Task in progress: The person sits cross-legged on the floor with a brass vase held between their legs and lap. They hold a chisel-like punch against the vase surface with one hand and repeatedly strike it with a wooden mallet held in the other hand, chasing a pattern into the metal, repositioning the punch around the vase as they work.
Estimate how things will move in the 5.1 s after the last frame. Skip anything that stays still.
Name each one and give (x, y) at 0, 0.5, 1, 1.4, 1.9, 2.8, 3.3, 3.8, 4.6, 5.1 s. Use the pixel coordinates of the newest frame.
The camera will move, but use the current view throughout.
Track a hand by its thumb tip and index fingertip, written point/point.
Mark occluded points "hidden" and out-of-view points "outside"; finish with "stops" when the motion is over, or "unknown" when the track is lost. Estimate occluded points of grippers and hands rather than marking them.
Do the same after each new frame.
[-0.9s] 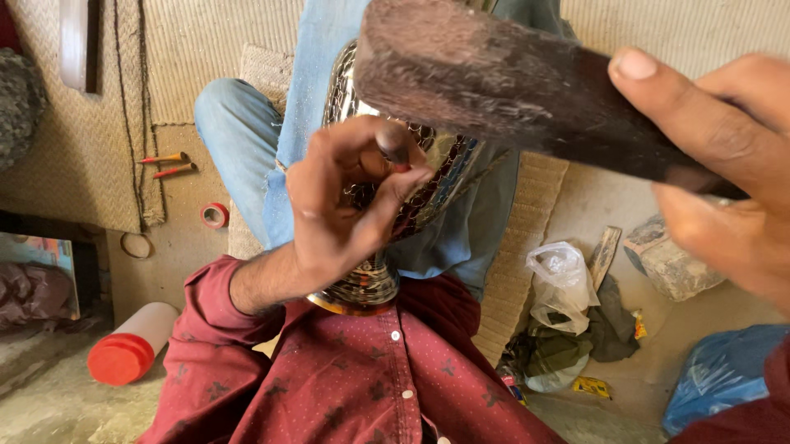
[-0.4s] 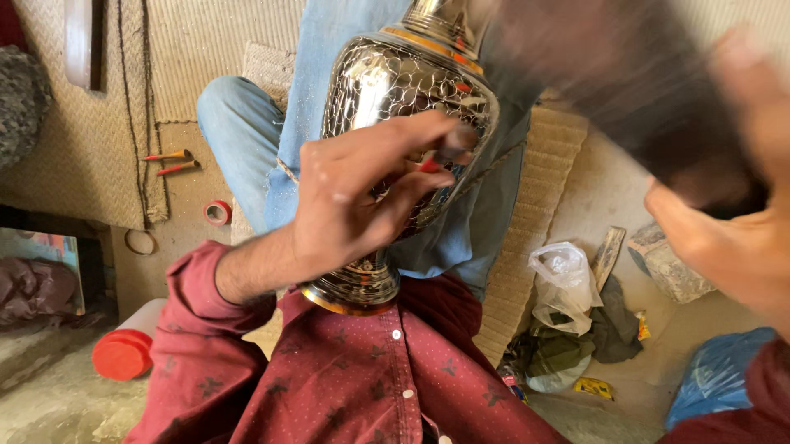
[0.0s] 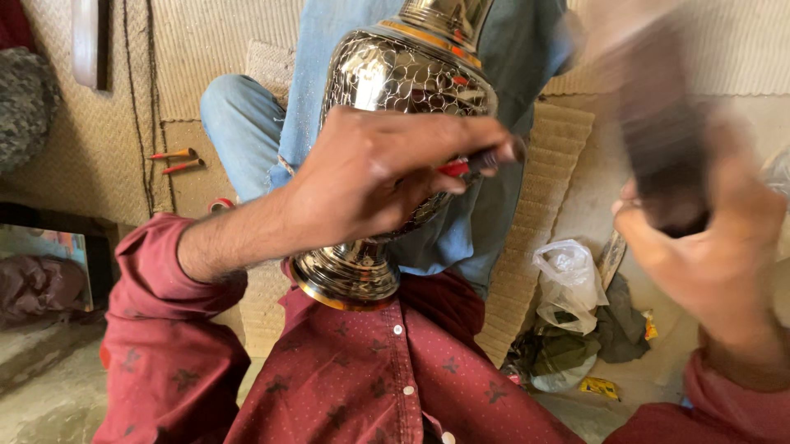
dark wooden mallet: (654, 111) (575, 199) (678, 285) (677, 190) (544, 122) (493, 83) (525, 104) (561, 83) (712, 270) (550, 132)
metal punch with red grip: (472, 163) (486, 198) (481, 218) (478, 194) (432, 165) (364, 153) (393, 156) (411, 158) (468, 208) (422, 166)
left hand: (452, 177)/(506, 131) (454, 200)/(527, 188) (449, 234)/(531, 222) (451, 203)/(521, 177) (420, 179)/(436, 129) (396, 171)/(345, 143) (407, 170)/(385, 128) (416, 172)/(413, 124) (436, 225)/(504, 201) (419, 181)/(435, 124)
right hand: (633, 203)/(675, 121) (559, 246)/(598, 211) (558, 251)/(625, 251) (577, 234)/(675, 198) (613, 185)/(653, 93) (642, 128)/(597, 27) (658, 105)/(662, 44) (672, 184)/(610, 94) (600, 243)/(702, 225) (626, 208)/(659, 140)

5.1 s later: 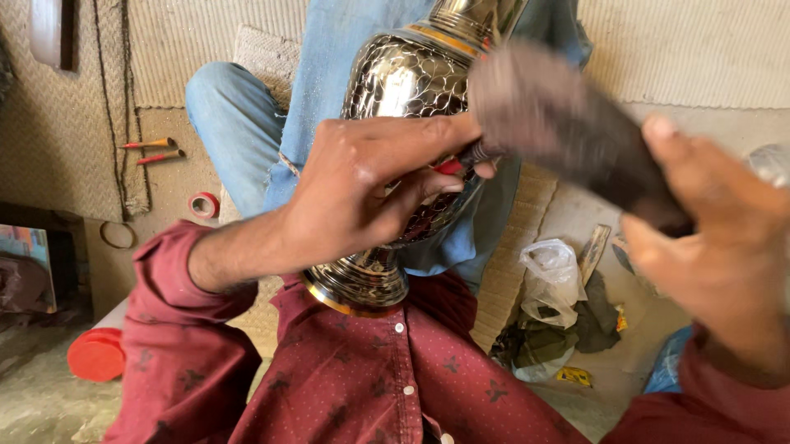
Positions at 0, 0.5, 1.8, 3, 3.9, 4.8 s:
dark wooden mallet: (574, 130) (568, 98) (654, 103) (722, 116) (655, 177) (668, 129)
metal punch with red grip: (459, 162) (429, 154) (467, 149) (478, 147) (515, 173) (231, 3)
left hand: (451, 177)/(483, 116) (439, 168)/(435, 114) (445, 167)/(481, 106) (464, 173)/(483, 117) (498, 194)/(573, 171) outside
right hand: (645, 209)/(693, 143) (673, 192)/(645, 102) (649, 182)/(718, 93) (662, 189)/(666, 109) (593, 230)/(680, 194) (591, 171)/(691, 144)

